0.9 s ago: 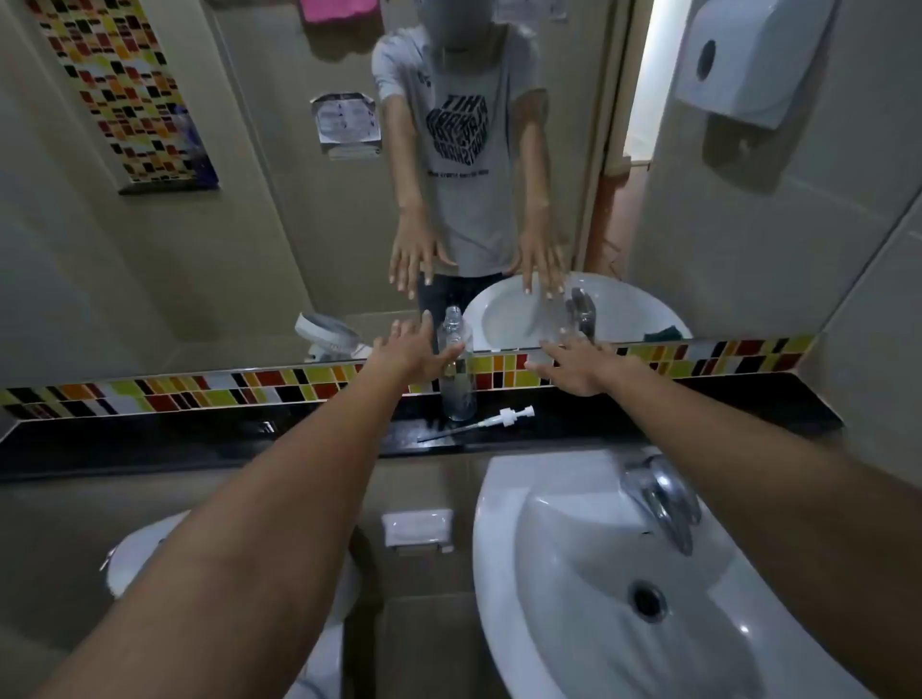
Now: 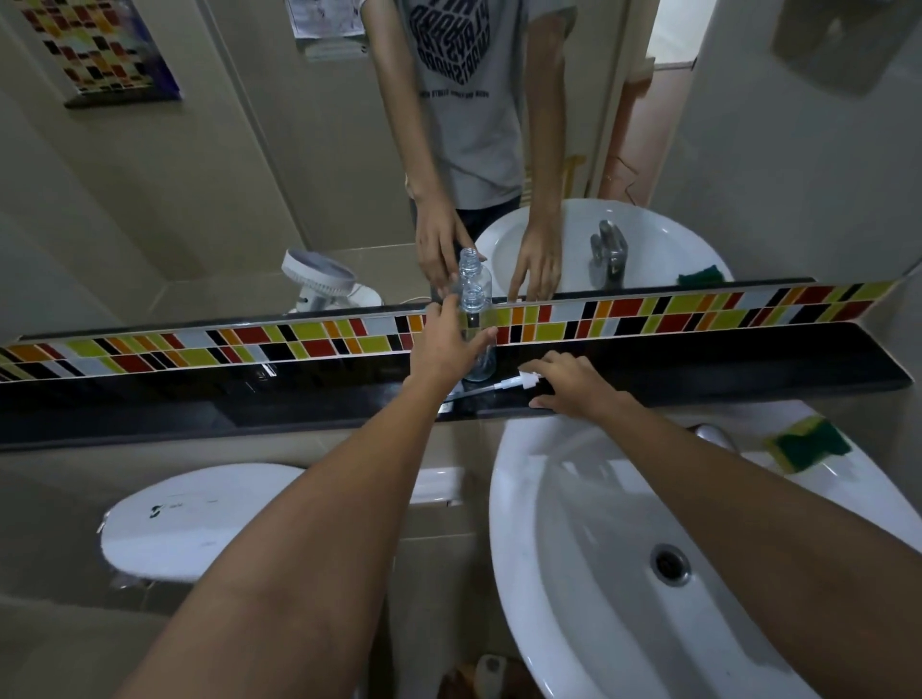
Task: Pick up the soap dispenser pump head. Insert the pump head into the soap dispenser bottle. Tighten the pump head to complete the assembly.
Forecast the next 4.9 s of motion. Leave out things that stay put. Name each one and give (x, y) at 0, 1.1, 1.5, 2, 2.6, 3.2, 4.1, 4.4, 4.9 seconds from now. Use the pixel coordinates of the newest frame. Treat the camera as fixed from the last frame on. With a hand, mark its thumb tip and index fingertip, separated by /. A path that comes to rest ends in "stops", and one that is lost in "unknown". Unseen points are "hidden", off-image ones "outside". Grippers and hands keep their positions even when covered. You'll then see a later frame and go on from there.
white soap pump head with tube: (521, 380) (563, 323) (571, 240) (518, 155) (488, 253) (481, 289) stops
left hand: (498, 329)/(464, 299) (499, 328)/(474, 301) (496, 337)/(472, 301) (496, 341)/(476, 312) (494, 345)/(473, 312) (495, 343)/(473, 310) (495, 341)/(474, 311) (494, 340)/(475, 314) (485, 342)/(473, 316)
right hand: (532, 402)/(525, 366) (566, 331)/(565, 329) (571, 244)/(565, 245) (517, 176)/(521, 165) (494, 274)/(494, 248) (482, 309)/(490, 288) (488, 309)/(499, 293) (470, 317)/(473, 289) (462, 325)/(471, 292)

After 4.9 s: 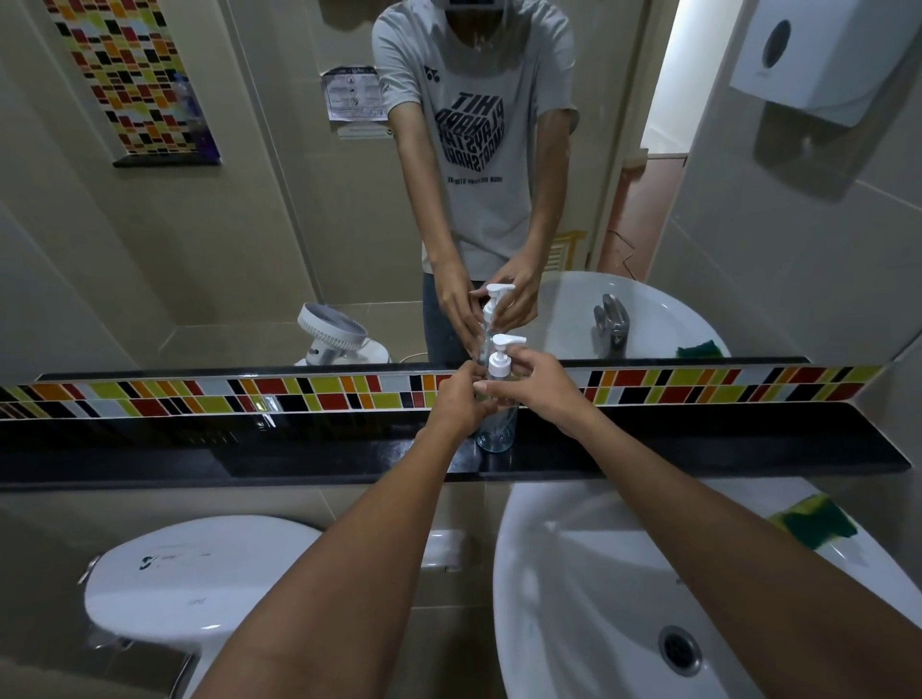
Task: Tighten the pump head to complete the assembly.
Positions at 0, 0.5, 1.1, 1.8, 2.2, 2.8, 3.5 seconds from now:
right hand: (478, 388)/(486, 356) (495, 380)/(492, 350) (496, 380)/(493, 356) (487, 376)/(492, 358) (473, 373)/(504, 361) (495, 381)/(504, 357) (501, 338)/(503, 337)

